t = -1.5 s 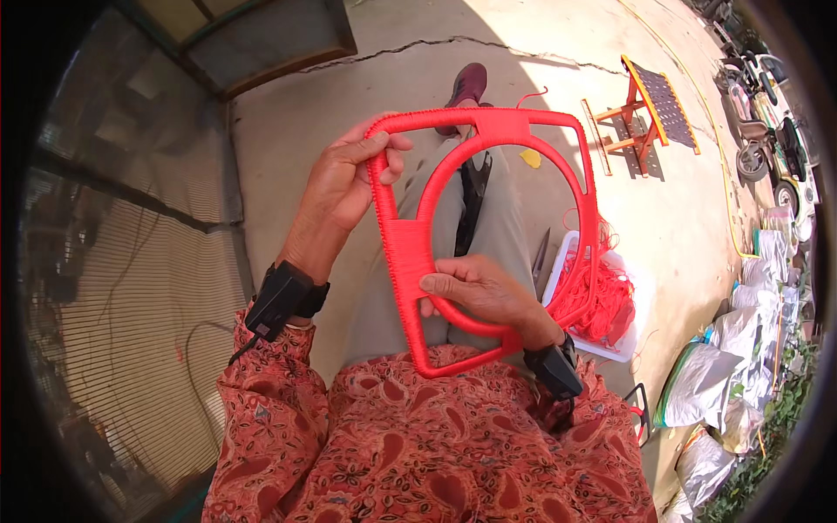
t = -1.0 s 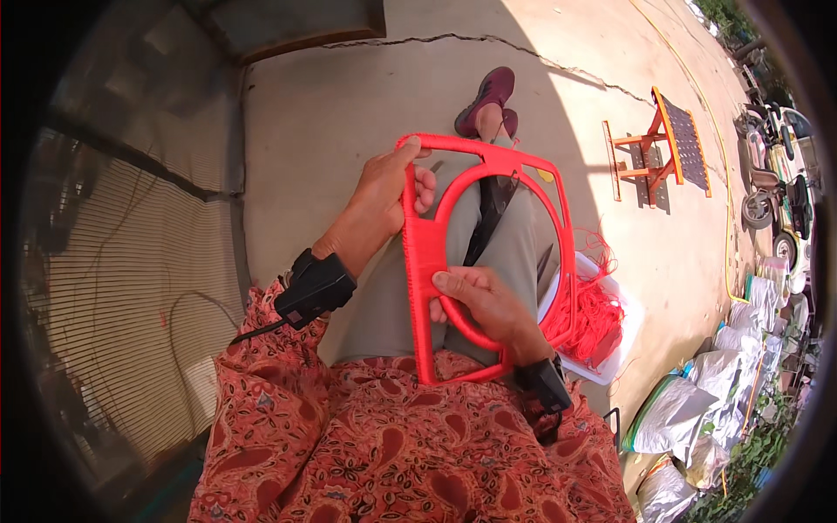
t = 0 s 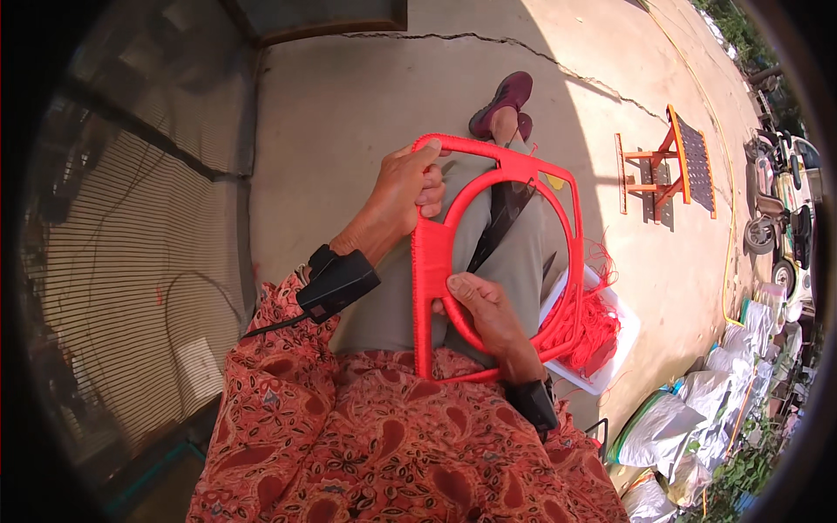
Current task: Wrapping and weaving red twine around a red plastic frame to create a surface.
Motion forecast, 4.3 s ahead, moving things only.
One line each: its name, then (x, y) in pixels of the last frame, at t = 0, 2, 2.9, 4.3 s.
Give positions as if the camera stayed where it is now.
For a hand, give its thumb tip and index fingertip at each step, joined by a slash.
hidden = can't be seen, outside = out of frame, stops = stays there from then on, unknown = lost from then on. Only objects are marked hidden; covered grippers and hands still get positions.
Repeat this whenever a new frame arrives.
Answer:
red twine-wrapped frame: (501, 259) (547, 257) (560, 262) (574, 274)
left hand: (438, 142)/(445, 156) (390, 114)/(469, 146) (435, 101)/(481, 176) (483, 138)/(489, 152)

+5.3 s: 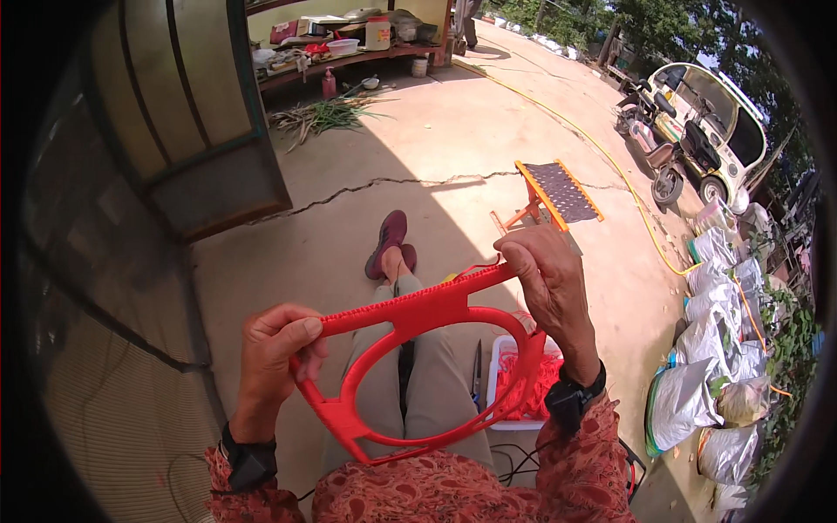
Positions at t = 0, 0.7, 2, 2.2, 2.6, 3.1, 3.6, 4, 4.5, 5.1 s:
red twine-wrapped frame: (426, 366) (426, 346) (435, 370) (431, 369) (431, 375) (431, 385) (421, 365) (434, 360) (432, 367) (431, 343)
left hand: (314, 321)/(321, 327) (284, 306)/(294, 312) (431, 302)/(424, 299) (435, 302)/(427, 299) (440, 309)/(430, 305) (442, 315)/(433, 308) (399, 299)/(397, 303) (409, 302)/(407, 304) (421, 310)/(416, 315) (394, 287)/(392, 288)
right hand: (509, 247)/(509, 242) (528, 238)/(510, 238) (504, 269)/(497, 276) (506, 264)/(500, 273) (504, 278)/(497, 284) (495, 285)/(488, 291) (543, 226)/(525, 230) (497, 258)/(490, 255) (473, 279)/(470, 288) (540, 249)/(523, 249)

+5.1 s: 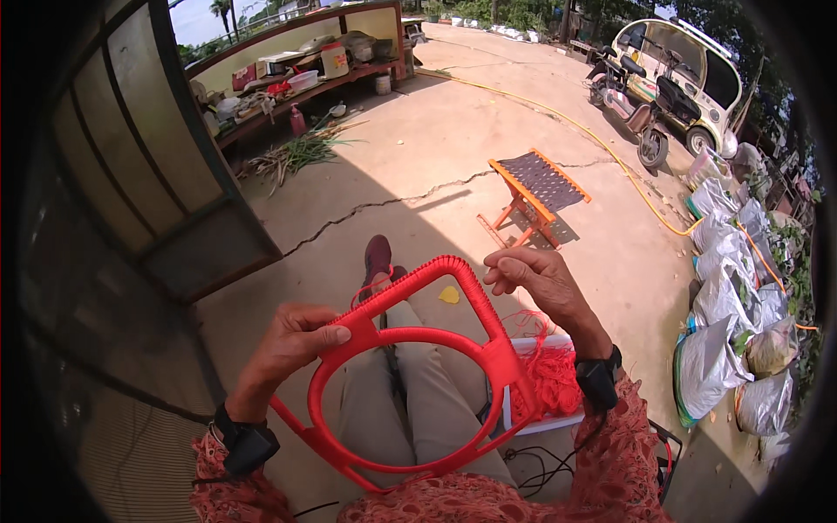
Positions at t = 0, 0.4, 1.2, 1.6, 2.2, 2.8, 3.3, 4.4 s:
red twine-wrapped frame: (400, 382) (392, 394) (369, 404) (337, 410) (354, 390) (360, 385) (338, 371) (387, 412)
left hand: (351, 334)/(355, 333) (351, 334)/(354, 333) (336, 329)/(340, 330) (294, 340)/(299, 341) (280, 332)/(285, 333) (290, 329)/(294, 330) (247, 330)/(253, 329) (314, 354)/(319, 354)
right hand: (504, 262)/(489, 263) (476, 249)/(476, 260) (435, 234)/(440, 247) (434, 258)/(410, 265) (449, 318)/(432, 322) (408, 286)/(398, 297) (407, 311)/(406, 314) (394, 337)/(396, 331)

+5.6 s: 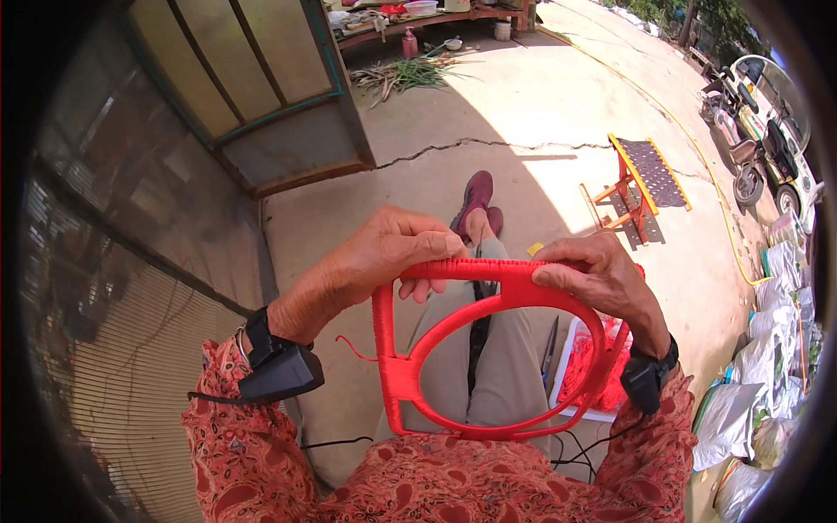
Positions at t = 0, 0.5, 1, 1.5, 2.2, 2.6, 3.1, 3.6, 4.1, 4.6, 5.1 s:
red twine-wrapped frame: (500, 350) (499, 349) (499, 347) (500, 345) (485, 339) (490, 337) (497, 337) (505, 336) (506, 340) (505, 343) (500, 344)
left hand: (452, 251)/(455, 270) (421, 239)/(433, 267) (431, 239)/(434, 264) (416, 236)/(429, 262) (385, 223)/(434, 254) (408, 262)/(436, 269) (402, 266)/(432, 271) (404, 258)/(434, 266) (445, 263)/(457, 255) (435, 263)/(436, 261) (420, 268)/(436, 261)
right hand: (538, 281)/(538, 270) (539, 274)/(539, 270) (542, 258)/(544, 266) (543, 257)/(546, 259) (523, 250)/(520, 236) (527, 245)/(526, 252) (522, 242)/(517, 252) (522, 246)/(518, 254) (534, 256)/(531, 261) (525, 263)/(521, 261) (520, 262)/(517, 266)

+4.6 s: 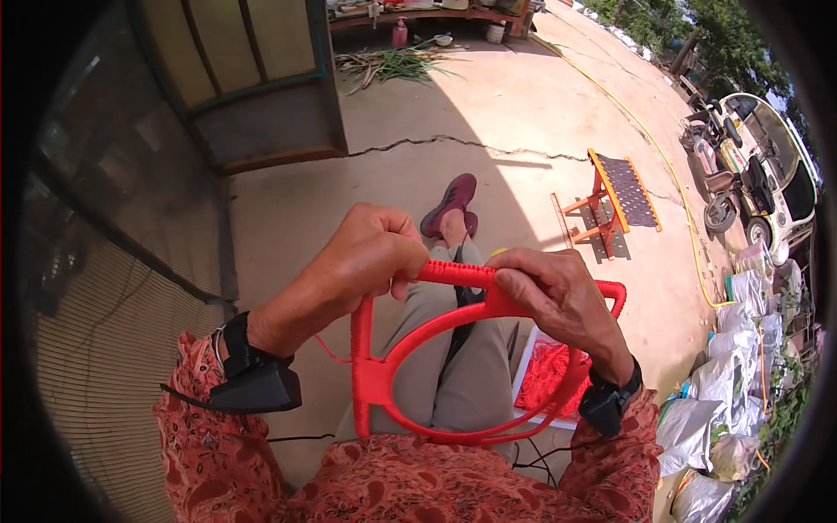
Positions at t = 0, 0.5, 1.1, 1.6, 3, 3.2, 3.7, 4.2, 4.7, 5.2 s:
red twine-wrapped frame: (479, 353) (473, 353) (476, 354) (476, 354) (512, 328) (498, 340) (473, 337) (476, 335) (481, 334) (488, 336)
left hand: (413, 265)/(413, 264) (397, 270)/(413, 264) (405, 265)/(414, 263) (409, 266)/(412, 265) (413, 264)/(423, 257) (397, 277)/(407, 273) (384, 274)/(389, 271) (386, 274)/(386, 278) (379, 279)/(377, 288) (360, 257)/(389, 288)
right hand: (505, 274)/(500, 272) (499, 273)/(494, 275) (501, 275)/(496, 275) (501, 277)/(495, 276) (571, 241)/(535, 230) (534, 251)/(507, 243) (476, 235)/(459, 230) (474, 234)/(457, 231) (467, 232)/(450, 232) (482, 239)/(468, 235)

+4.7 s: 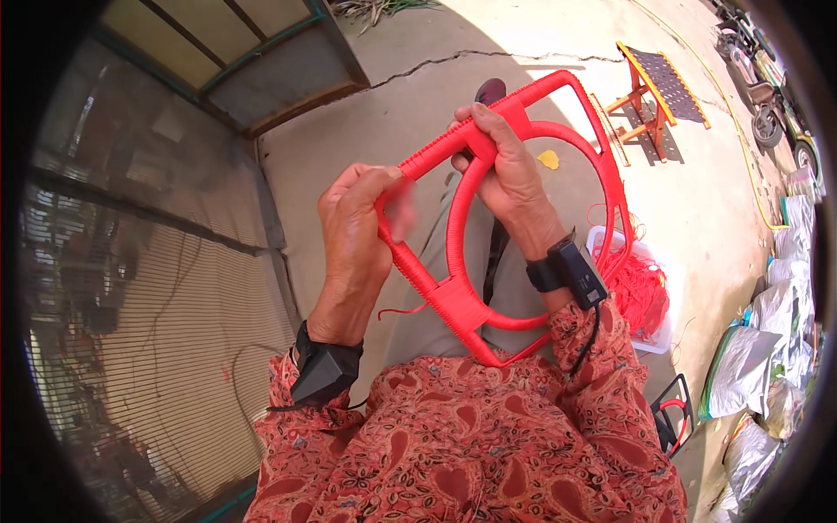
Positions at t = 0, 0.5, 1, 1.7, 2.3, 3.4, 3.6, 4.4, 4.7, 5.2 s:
red twine-wrapped frame: (518, 220) (526, 221) (527, 215) (527, 214) (532, 215) (539, 216) (541, 217) (538, 219) (534, 221) (552, 226)
left hand: (391, 169)/(391, 179) (365, 149)/(404, 178) (414, 158)/(416, 169) (395, 138)/(417, 172) (415, 167)/(421, 184) (452, 153)/(455, 187) (448, 156)/(454, 187) (470, 144)/(469, 177) (486, 138)/(478, 179) (405, 148)/(438, 175)
right hand: (483, 108)/(466, 113) (501, 112)/(486, 114) (501, 106)/(482, 112) (495, 112)/(477, 117) (498, 116)/(481, 118) (505, 118)/(486, 119) (504, 119)/(487, 120) (509, 121)/(489, 120) (514, 120)/(497, 118) (563, 109)/(546, 108)

